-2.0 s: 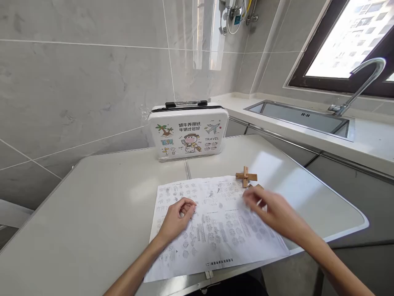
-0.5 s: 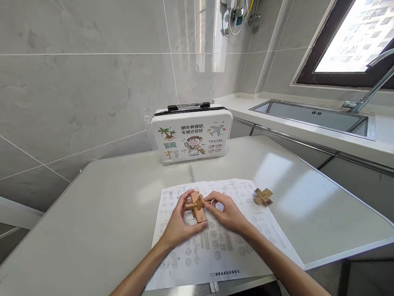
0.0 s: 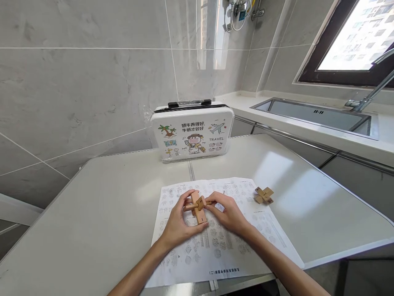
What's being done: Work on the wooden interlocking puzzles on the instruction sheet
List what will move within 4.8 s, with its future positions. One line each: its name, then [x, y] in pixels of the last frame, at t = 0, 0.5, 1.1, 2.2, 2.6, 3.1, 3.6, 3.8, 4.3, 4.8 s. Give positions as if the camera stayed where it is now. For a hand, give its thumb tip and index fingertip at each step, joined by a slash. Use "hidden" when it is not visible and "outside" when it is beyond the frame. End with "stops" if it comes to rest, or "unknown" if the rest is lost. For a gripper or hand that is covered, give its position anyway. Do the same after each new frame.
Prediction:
brown flat-slat wooden cross puzzle: [198, 206] [197, 205] [197, 209] [197, 211] [198, 207] [196, 207] [195, 205] [196, 204] [200, 210] [194, 198]
left hand: [207, 224]/[196, 191] [203, 221]/[195, 192] [205, 224]/[196, 194] [201, 220]/[198, 197] [208, 230]/[189, 187] [204, 224]/[193, 192] [203, 220]/[191, 193] [198, 214]/[193, 193] [197, 215]/[199, 197] [192, 205]/[189, 190]
right hand: [206, 206]/[202, 206] [206, 202]/[204, 201] [207, 204]/[203, 204] [206, 206]/[206, 211] [207, 203]/[206, 207] [206, 203]/[205, 205] [204, 203]/[203, 199] [201, 219]/[202, 188] [205, 229]/[199, 193] [202, 211]/[208, 185]

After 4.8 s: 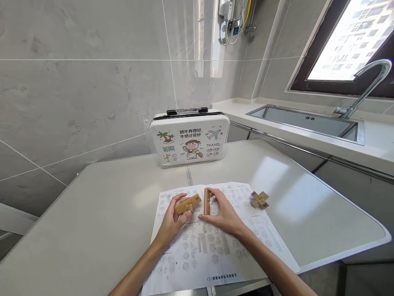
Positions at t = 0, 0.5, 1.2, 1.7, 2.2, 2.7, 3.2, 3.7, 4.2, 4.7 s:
brown flat-slat wooden cross puzzle: [192, 203] [197, 209] [197, 212] [196, 213] [198, 216] [202, 220] [201, 222] stops
left hand: [190, 210]/[187, 196] [200, 221]/[192, 200] [202, 225]/[194, 202] [202, 226]/[194, 203] [204, 233]/[195, 204] [210, 248]/[197, 205] [195, 222]/[205, 207] [196, 225]/[209, 214] stops
right hand: [201, 216]/[206, 190] [200, 221]/[203, 197] [202, 222]/[203, 199] [204, 212]/[200, 204] [202, 211]/[200, 210] [204, 209]/[201, 209] [204, 208]/[201, 208] [204, 209]/[199, 208] [205, 210]/[201, 210] [205, 210]/[202, 211]

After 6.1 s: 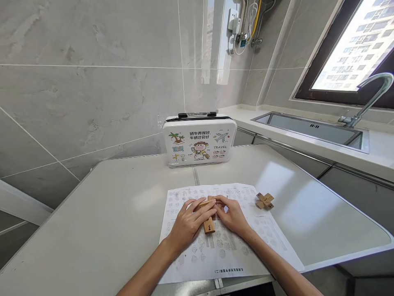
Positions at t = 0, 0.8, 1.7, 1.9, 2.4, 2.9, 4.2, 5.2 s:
brown flat-slat wooden cross puzzle: [209, 218] [211, 218] [211, 208] [211, 208] [210, 209] [207, 210] [175, 201] [176, 201]
left hand: [203, 218]/[218, 208] [206, 221]/[219, 213] [202, 207]/[198, 217] [201, 206]/[197, 215] [199, 206]/[199, 203] [199, 207]/[198, 202] [203, 216]/[205, 200] [205, 220]/[211, 211]
right hand: [215, 206]/[210, 206] [213, 206]/[210, 206] [219, 192]/[227, 205] [218, 193]/[225, 206] [217, 197]/[217, 201] [214, 201]/[211, 200] [215, 203]/[210, 203] [262, 185]/[254, 194]

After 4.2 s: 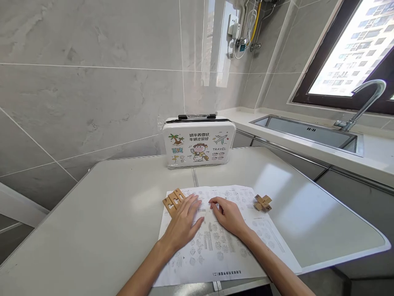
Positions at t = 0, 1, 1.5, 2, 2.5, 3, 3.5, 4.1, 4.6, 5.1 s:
light wooden block cross puzzle: [263, 203] [263, 203] [261, 198] [225, 202] [213, 214] [202, 203] [209, 211] [206, 218] [204, 213] [204, 213]
left hand: [202, 218]/[204, 202] [204, 222]/[210, 213] [204, 222]/[210, 213] [205, 220]/[210, 213] [212, 224]/[210, 218] [199, 206]/[198, 209] [209, 223]/[203, 201] [214, 233]/[214, 211] [214, 227]/[209, 203] [215, 226]/[208, 202]
right hand: [214, 205]/[209, 205] [260, 187]/[253, 196] [252, 187]/[248, 194] [217, 202]/[218, 209] [212, 218]/[213, 219] [211, 202]/[211, 215] [207, 221]/[207, 225] [210, 229]/[212, 235] [205, 221]/[201, 219] [206, 224]/[202, 211]

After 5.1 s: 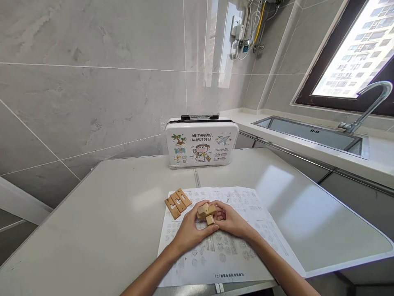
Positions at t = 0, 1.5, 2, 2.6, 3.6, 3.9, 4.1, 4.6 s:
left hand: [218, 227]/[210, 202] [196, 201]/[201, 204] [195, 202]/[203, 205] [197, 203]/[208, 207] [202, 207]/[209, 213] [203, 210]/[208, 216] stops
right hand: [208, 224]/[205, 211] [209, 220]/[209, 204] [210, 213]/[208, 208] [210, 214]/[208, 211] [215, 213]/[214, 213] [215, 214]/[214, 215] stops

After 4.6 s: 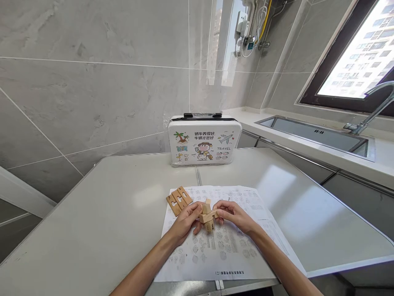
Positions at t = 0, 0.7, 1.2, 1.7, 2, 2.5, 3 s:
light wooden block cross puzzle: [207, 215] [208, 202] [204, 200] [207, 206] [207, 207] [209, 211] [206, 214]
left hand: [203, 205]/[209, 214] [210, 209]/[212, 220] [205, 204]/[206, 212] [201, 209]/[196, 216] [199, 209]/[195, 216] [202, 218]/[198, 220] [208, 223]/[203, 215]
right hand: [217, 212]/[214, 215] [216, 202]/[214, 206] [218, 201]/[216, 203] [220, 196]/[219, 201] [219, 199]/[220, 205] [215, 202]/[214, 207] [212, 209]/[210, 206]

